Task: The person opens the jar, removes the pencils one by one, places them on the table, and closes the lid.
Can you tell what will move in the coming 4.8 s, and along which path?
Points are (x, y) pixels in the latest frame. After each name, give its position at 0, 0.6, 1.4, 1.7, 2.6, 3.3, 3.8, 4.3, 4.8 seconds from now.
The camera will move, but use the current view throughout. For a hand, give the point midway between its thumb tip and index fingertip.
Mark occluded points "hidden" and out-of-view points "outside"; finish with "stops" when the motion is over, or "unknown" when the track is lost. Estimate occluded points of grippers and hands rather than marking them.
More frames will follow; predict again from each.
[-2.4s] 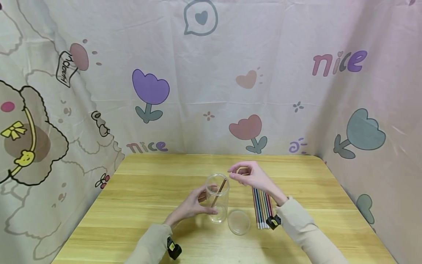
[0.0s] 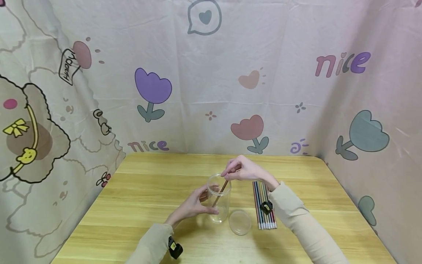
red striped pencil: (221, 192) (218, 192) (214, 193) (215, 193) (224, 186) (230, 181) (238, 174) (250, 171) (258, 169)
right hand: (219, 180) (216, 180) (210, 183) (210, 183) (223, 167) (237, 165) (251, 163) (270, 162) (277, 163)

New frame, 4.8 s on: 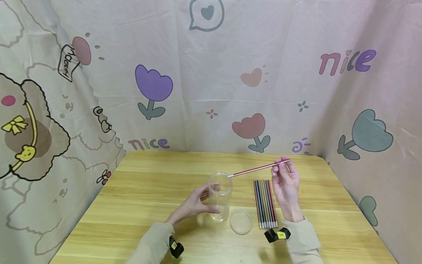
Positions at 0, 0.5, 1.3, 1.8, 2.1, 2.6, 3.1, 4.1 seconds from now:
red striped pencil: (259, 169) (269, 174) (278, 189) (281, 196) (281, 199) (279, 202) (278, 204) (276, 204)
right hand: (279, 163) (286, 161) (279, 164) (276, 172) (275, 174) (272, 179) (271, 183) (270, 186)

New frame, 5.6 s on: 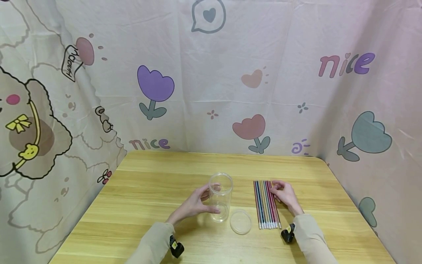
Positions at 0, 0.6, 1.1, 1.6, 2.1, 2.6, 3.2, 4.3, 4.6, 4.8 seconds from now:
right hand: (269, 188) (269, 187) (264, 187) (259, 190) (250, 200) (244, 211) (240, 221) (238, 227) stops

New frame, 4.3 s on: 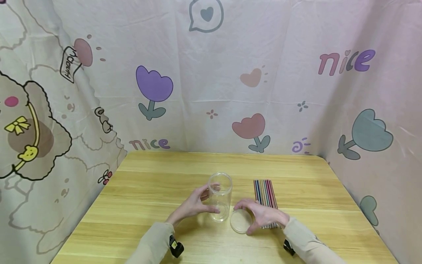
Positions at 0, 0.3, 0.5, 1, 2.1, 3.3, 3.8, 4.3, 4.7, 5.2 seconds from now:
clear round plastic jar lid: (241, 221) (241, 221) (241, 220) (242, 213) (249, 183) (231, 178) (223, 181) stops
right hand: (237, 226) (237, 226) (238, 225) (240, 215) (244, 183) (225, 180) (219, 183) (217, 184) stops

